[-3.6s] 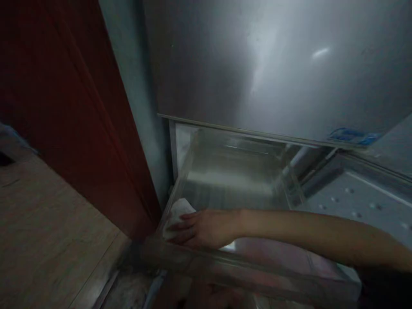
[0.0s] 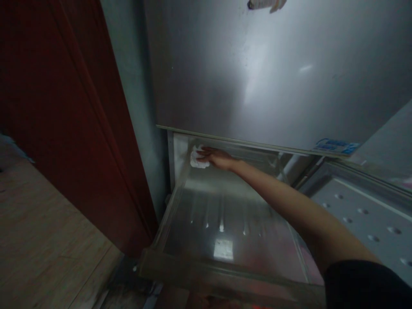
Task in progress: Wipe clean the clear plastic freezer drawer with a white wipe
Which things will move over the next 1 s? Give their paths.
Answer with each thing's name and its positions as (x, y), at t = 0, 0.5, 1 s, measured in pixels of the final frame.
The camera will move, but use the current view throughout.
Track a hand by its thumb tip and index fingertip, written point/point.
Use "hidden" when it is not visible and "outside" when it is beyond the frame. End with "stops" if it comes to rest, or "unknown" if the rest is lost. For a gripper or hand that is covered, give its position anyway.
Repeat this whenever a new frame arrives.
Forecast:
white wipe: (199, 157) (193, 184) (181, 229)
right hand: (209, 160)/(195, 161) (206, 195)/(191, 190) (195, 251)/(184, 240)

